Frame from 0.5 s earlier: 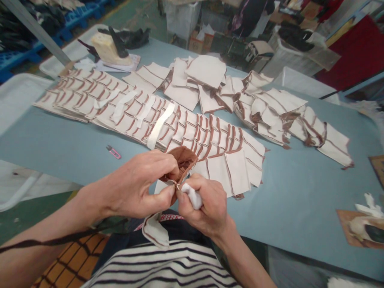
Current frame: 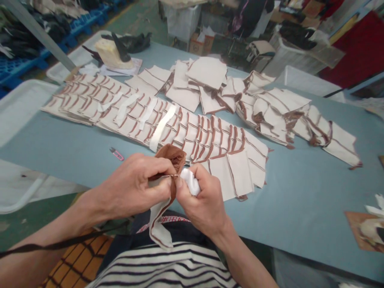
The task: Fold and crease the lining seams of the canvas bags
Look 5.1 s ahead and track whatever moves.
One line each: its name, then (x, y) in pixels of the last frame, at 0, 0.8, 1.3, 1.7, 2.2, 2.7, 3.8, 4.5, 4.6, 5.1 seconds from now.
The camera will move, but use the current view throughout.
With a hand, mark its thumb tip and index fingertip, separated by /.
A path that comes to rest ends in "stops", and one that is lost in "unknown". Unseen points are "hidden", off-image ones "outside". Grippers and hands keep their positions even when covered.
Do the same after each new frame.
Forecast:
cream canvas bag with brown lining: (165, 190) (163, 192) (158, 185) (176, 181) (160, 179) (164, 184) (165, 192) (164, 190) (163, 192) (160, 189)
white fabric strip: (190, 181) (182, 182) (178, 162) (198, 155) (174, 169) (173, 170) (171, 180) (173, 176) (173, 177) (172, 180)
left hand: (164, 177)/(167, 190) (163, 177)/(161, 194) (158, 159)/(157, 175) (164, 158)/(165, 170) (161, 162)/(156, 183) (165, 165)/(162, 185) (167, 185)/(172, 186) (164, 183)/(170, 183) (164, 183)/(168, 184) (166, 181)/(165, 185)
right hand: (179, 179)/(185, 187) (171, 184)/(176, 186) (177, 158)/(179, 168) (198, 149)/(198, 160) (171, 165)/(175, 170) (170, 163)/(176, 168) (169, 173)/(176, 181) (171, 169)/(175, 176) (170, 170)/(175, 177) (167, 173)/(171, 180)

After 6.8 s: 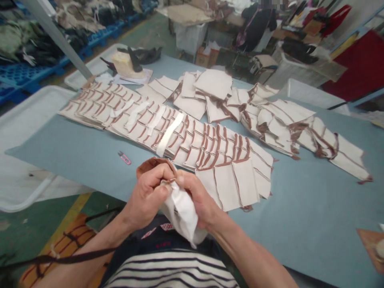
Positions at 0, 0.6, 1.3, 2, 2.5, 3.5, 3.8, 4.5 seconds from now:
cream canvas bag with brown lining: (171, 200) (180, 223) (168, 224) (170, 214) (174, 217) (170, 219) (176, 211) (179, 218)
white fabric strip: (183, 210) (192, 214) (174, 238) (170, 228) (179, 233) (172, 230) (170, 233) (158, 232)
left hand: (173, 187)/(168, 191) (179, 179)/(174, 183) (160, 190)/(169, 191) (164, 185)/(175, 187) (164, 184)/(171, 186) (169, 176)/(165, 184) (175, 169)/(162, 190) (170, 175)/(147, 192)
right hand: (170, 180)/(176, 187) (196, 195)/(198, 196) (178, 192)/(193, 190) (176, 190)/(185, 193) (188, 193)/(192, 196) (183, 189)/(186, 194) (186, 184)/(192, 194) (177, 176)/(188, 192)

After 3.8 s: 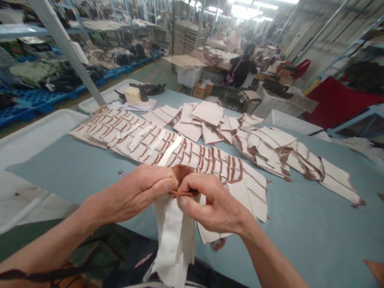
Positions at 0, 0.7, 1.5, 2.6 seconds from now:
cream canvas bag with brown lining: (176, 220) (178, 228) (185, 224) (151, 204)
white fabric strip: (170, 238) (160, 240) (179, 224) (169, 209)
left hand: (177, 183)/(165, 202) (172, 190)/(153, 204) (176, 184)/(156, 203) (143, 168)/(132, 189)
right hand: (185, 198)/(189, 206) (178, 190)/(186, 206) (194, 172)/(184, 177) (213, 210)/(208, 210)

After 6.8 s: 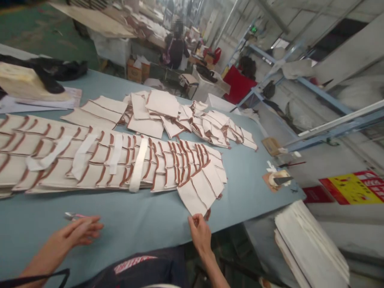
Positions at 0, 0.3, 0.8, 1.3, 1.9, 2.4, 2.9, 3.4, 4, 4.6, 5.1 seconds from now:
cream canvas bag with brown lining: (200, 190) (201, 190) (205, 193) (199, 208) (185, 216) (200, 201) (238, 230) (234, 259) (234, 287) (228, 280) (215, 277)
right hand: (189, 216)/(191, 220) (206, 211)/(207, 211) (214, 202)/(215, 201) (227, 193)/(223, 187) (199, 207)/(199, 206) (200, 201)/(199, 210) (232, 204)/(237, 207) (227, 230)/(225, 224) (223, 268)/(224, 246) (213, 247)/(219, 245) (202, 239)/(210, 238)

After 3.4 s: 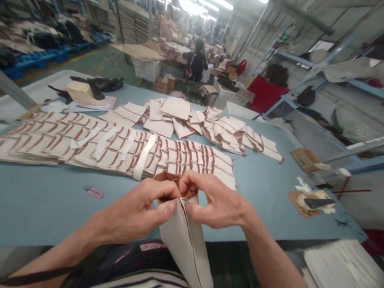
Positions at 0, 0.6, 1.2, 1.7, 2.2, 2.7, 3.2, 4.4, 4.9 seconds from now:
cream canvas bag with brown lining: (185, 232) (172, 252) (172, 248) (164, 245) (163, 246) (163, 242) (165, 227) (160, 213) (167, 213)
left hand: (175, 201)/(172, 215) (164, 214)/(157, 233) (166, 215)/(160, 232) (149, 210)/(146, 222) (156, 207)/(150, 221) (148, 200)/(143, 209) (156, 190)/(152, 202) unknown
right hand: (187, 207)/(186, 199) (164, 228)/(178, 218) (169, 216)/(176, 218) (165, 212)/(172, 212) (164, 215)/(173, 213) (163, 206)/(162, 209) (167, 200)/(175, 203) (160, 216)/(162, 222) (166, 200)/(179, 201)

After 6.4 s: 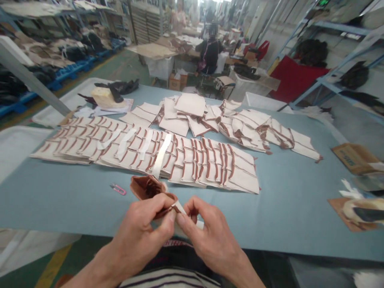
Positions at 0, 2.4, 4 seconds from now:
cream canvas bag with brown lining: (165, 210) (122, 183) (185, 254)
white fabric strip: (145, 143) (136, 139) hidden
left hand: (169, 208)/(173, 220) (117, 174)/(124, 178) (186, 215)/(180, 233)
right hand: (176, 212)/(183, 220) (135, 129)/(148, 137) (180, 213)/(182, 216)

